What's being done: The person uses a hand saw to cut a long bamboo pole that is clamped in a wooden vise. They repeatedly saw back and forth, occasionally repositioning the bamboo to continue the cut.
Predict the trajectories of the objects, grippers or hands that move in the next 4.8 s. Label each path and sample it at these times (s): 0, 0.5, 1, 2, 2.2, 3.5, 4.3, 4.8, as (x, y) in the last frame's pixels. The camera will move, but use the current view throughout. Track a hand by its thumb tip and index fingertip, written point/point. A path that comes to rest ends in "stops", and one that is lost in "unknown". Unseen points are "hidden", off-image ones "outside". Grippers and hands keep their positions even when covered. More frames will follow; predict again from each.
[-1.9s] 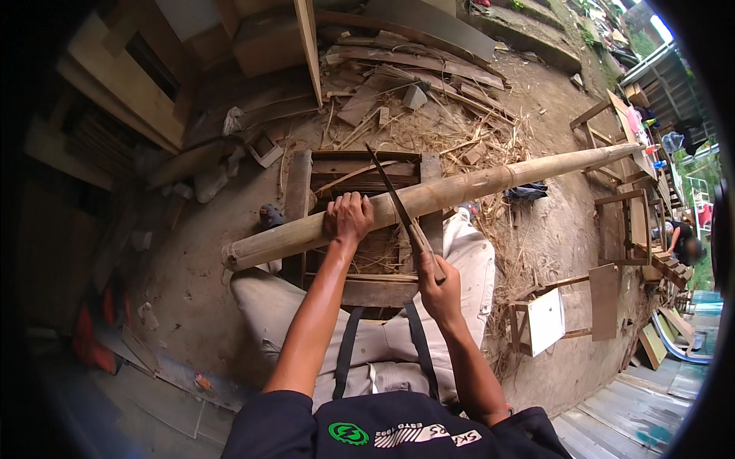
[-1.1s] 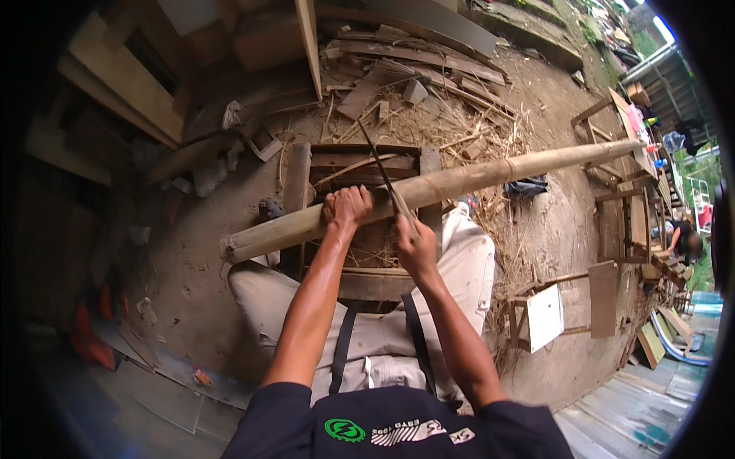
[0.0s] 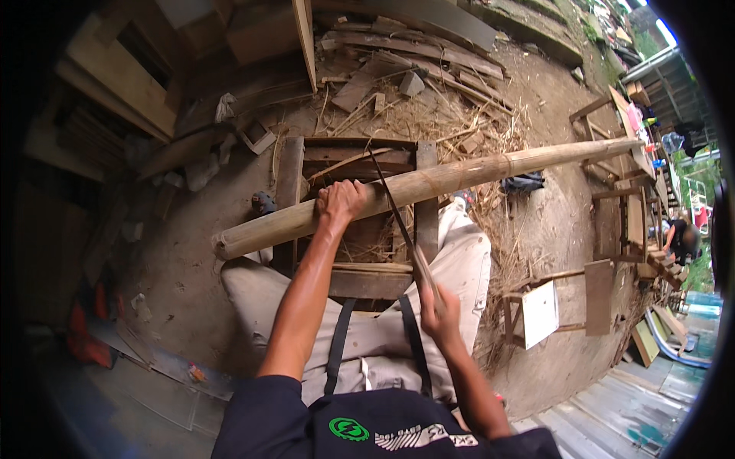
hand saw with wooden handle: (407, 235) (393, 206) (414, 252) (425, 288) (393, 202) (410, 210) (409, 210) (425, 219)
long bamboo pole: (438, 181) (438, 186) (438, 182) (436, 190) (437, 192) (440, 167) stops
left hand: (357, 183)/(346, 193) (358, 193)/(352, 195) (356, 182)/(344, 193) (357, 191)/(351, 203) (357, 197)/(352, 206) (371, 196)/(348, 179) stops
right hand: (418, 272)/(416, 283) (407, 262)/(407, 273) (431, 316)/(431, 326) (445, 358)/(442, 366) (413, 247)/(410, 259) (415, 260)/(417, 270) (413, 261)/(415, 269) (424, 262)/(425, 267)

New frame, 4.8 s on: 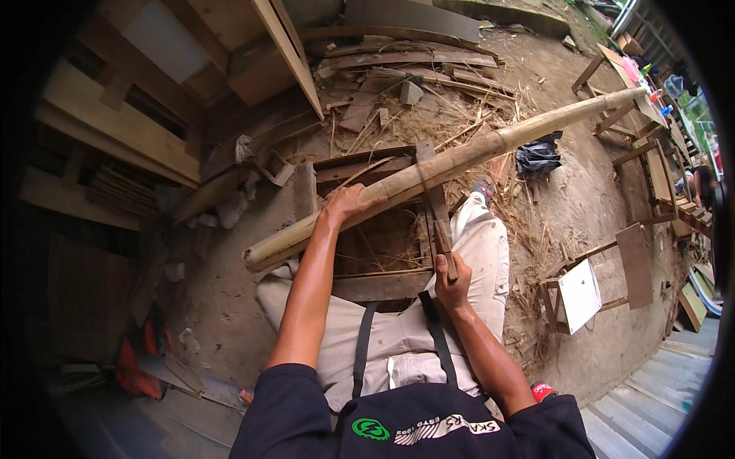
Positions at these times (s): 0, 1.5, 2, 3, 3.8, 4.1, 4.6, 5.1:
hand saw with wooden handle: (434, 216) (424, 253) (424, 253) (424, 253) (424, 253) (424, 253) (424, 253) (428, 244)
left hand: (385, 203)/(363, 192) (389, 221)/(362, 199) (391, 223)/(362, 201) (387, 221)/(357, 207) (384, 218)/(370, 192) (385, 223)/(371, 193) (392, 230)/(366, 210) (390, 220)/(366, 201)
right hand: (436, 255)/(440, 261) (403, 206)/(396, 166) (407, 214)/(396, 182) (400, 218)/(404, 187) (398, 216)/(402, 184) (399, 222)/(400, 185) (397, 227)/(408, 206) (375, 288)/(392, 280)

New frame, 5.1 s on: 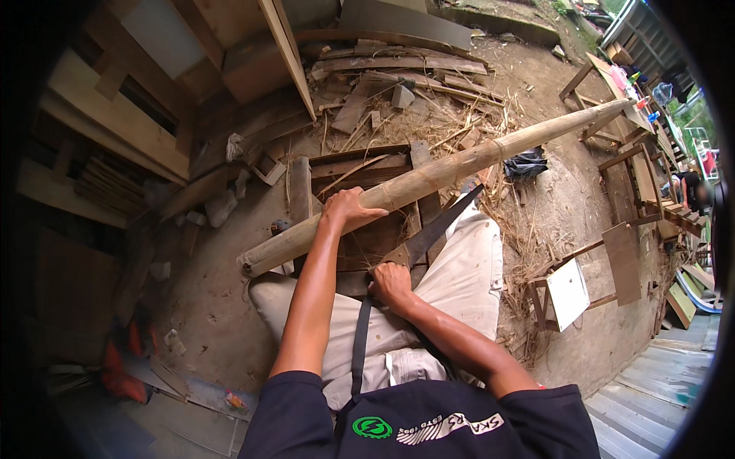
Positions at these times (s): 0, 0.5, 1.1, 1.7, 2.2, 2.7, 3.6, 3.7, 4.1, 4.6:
hand saw with wooden handle: (421, 241) (512, 255) (459, 206) (420, 236) (395, 201) (398, 207) (403, 210) (405, 212) (413, 215) (416, 237)
long bamboo pole: (434, 176) (435, 172) (441, 189) (436, 182) (437, 185) (436, 187) (437, 183) (438, 184) (439, 181) (434, 178)
left hand: (385, 216)/(360, 198) (381, 208)/(353, 202) (389, 199)/(369, 206) (372, 186)/(360, 199) (371, 193)/(364, 207) (370, 190)/(363, 205) (366, 186)/(360, 202) (366, 186)/(360, 204) (370, 188)/(358, 207) (364, 184)/(353, 200)
right hand: (369, 285)/(386, 277) (542, 276)/(531, 263) (483, 253)/(473, 259) (445, 283)/(445, 295) (420, 246)/(421, 258) (418, 246)/(420, 256) (418, 244)/(419, 256) (425, 252)/(424, 263) (433, 260)/(431, 267) (435, 281)/(436, 290)

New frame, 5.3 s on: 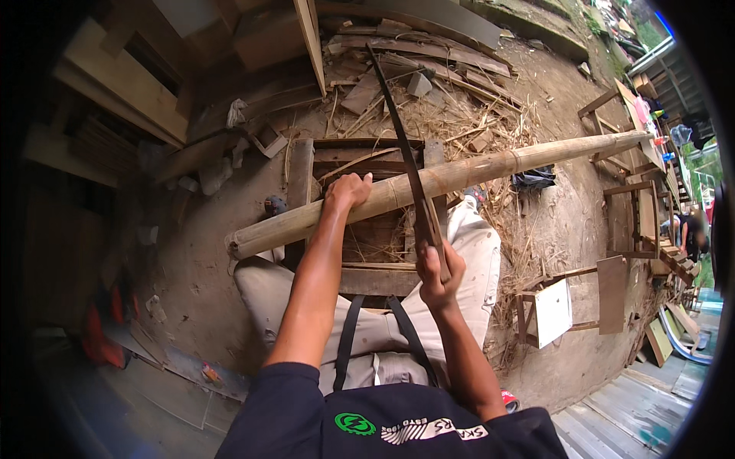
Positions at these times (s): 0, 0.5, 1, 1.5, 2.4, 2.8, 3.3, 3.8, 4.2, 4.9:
hand saw with wooden handle: (416, 184) (420, 255) (399, 182) (414, 232) (407, 215) (405, 204) (399, 202) (395, 192) (398, 199) (422, 226)
long bamboo pole: (443, 179) (442, 177) (449, 185) (446, 183) (443, 192) (442, 194) (438, 196) (434, 195) (438, 194) (438, 188)
left hand: (368, 176)/(354, 188) (369, 173)/(355, 184) (370, 182)/(359, 199) (372, 180)/(357, 197) (372, 187)/(360, 204) (371, 188)/(362, 208) (371, 190)/(363, 208) (365, 195)/(361, 213) (366, 193)/(362, 209) (361, 184)/(353, 198)
right hand: (425, 247)/(421, 257) (436, 309)/(434, 322) (419, 216)/(414, 230) (427, 283)/(427, 294) (426, 265)/(425, 278) (426, 259)/(421, 271) (421, 253)/(418, 267) (415, 241)/(415, 256) (418, 250)/(417, 264) (431, 293)/(429, 302)

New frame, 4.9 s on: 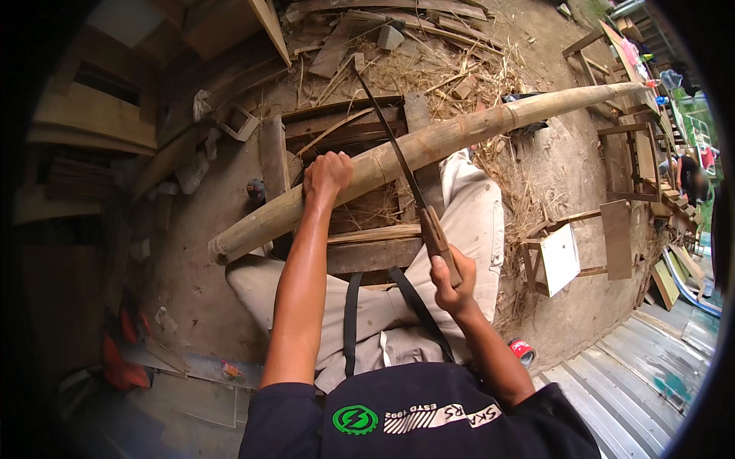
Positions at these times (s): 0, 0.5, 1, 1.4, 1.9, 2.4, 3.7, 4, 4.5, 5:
hand saw with wooden handle: (416, 190) (396, 193) (390, 174) (383, 165) (383, 165) (399, 190) (410, 189) (405, 196) (391, 180) (384, 166)
long bamboo pole: (427, 145) (428, 140) (431, 147) (429, 148) (432, 153) (431, 153) (431, 155) (429, 148) (438, 157) (440, 163)
left hand: (341, 152)/(336, 168) (339, 152)/(331, 162) (345, 156)/(338, 170) (343, 157)/(339, 174) (346, 159)/(342, 175) (344, 156)/(340, 173) (372, 204)/(347, 166) (372, 179)/(339, 159) (353, 161)/(340, 186) (348, 169)/(344, 187)
right hand: (435, 263)/(434, 272) (420, 257)/(422, 268) (416, 231)/(415, 243) (407, 220)/(407, 231) (401, 210)/(402, 223) (420, 249)/(420, 260) (426, 256)/(430, 264) (422, 253)/(422, 264) (410, 238)/(412, 249) (403, 220)/(406, 232)

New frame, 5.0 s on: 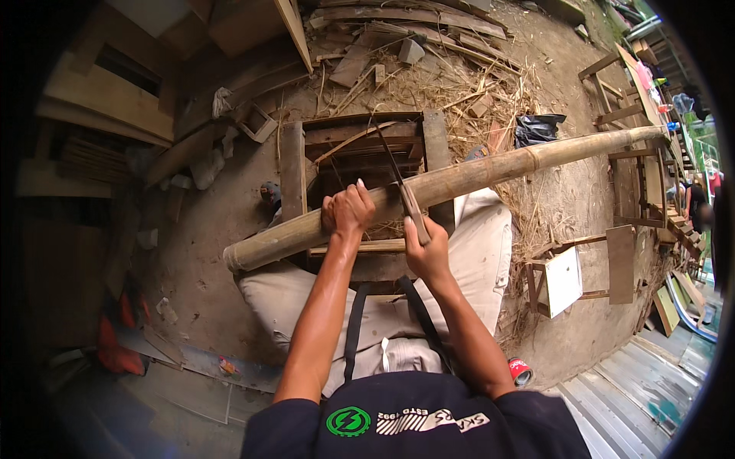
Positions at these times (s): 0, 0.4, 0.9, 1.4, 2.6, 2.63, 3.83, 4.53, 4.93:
hand saw with wooden handle: (400, 181) (406, 197) (408, 194) (406, 183) (435, 214) (433, 215) (403, 185) (445, 212) (488, 180)
long bamboo pole: (452, 181) (451, 179) (450, 177) (449, 179) (451, 174) (451, 175) (448, 167) (453, 172) (450, 173)
left hand: (364, 181)/(358, 198) (360, 175)/(356, 194) (359, 173)/(353, 192) (360, 176)/(353, 193) (388, 193)/(366, 175) (388, 193)/(365, 177) (371, 166)/(360, 178) (389, 212)/(370, 178) (366, 177)/(346, 192)
right hand: (414, 234)/(416, 247) (420, 257)/(418, 262) (425, 252)/(423, 262) (416, 234)/(416, 246) (438, 274)/(436, 278) (435, 276)/(433, 279) (418, 237)/(415, 245) (446, 267)/(449, 276) (466, 300)/(465, 287)

